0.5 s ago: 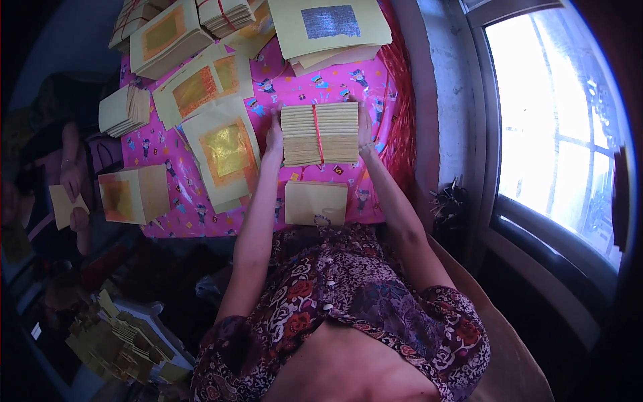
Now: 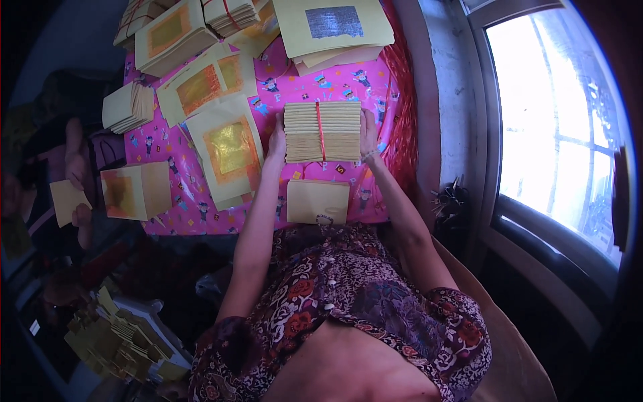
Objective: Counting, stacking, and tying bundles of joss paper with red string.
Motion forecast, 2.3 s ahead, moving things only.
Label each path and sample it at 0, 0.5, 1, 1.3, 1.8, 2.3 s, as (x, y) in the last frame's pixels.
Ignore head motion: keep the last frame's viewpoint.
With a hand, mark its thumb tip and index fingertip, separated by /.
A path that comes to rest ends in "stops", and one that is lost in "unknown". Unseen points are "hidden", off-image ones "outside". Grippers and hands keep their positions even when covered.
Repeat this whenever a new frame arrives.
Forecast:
left hand: (275, 115)/(288, 116) (285, 111)/(290, 111) (298, 123)/(293, 117) (310, 144)/(294, 129) (320, 161)/(323, 153) (320, 159)/(319, 148)
right hand: (363, 113)/(358, 109) (366, 106)/(353, 99) (366, 123)/(359, 110) (353, 147)/(360, 133) (348, 162)/(342, 154) (348, 155)/(351, 141)

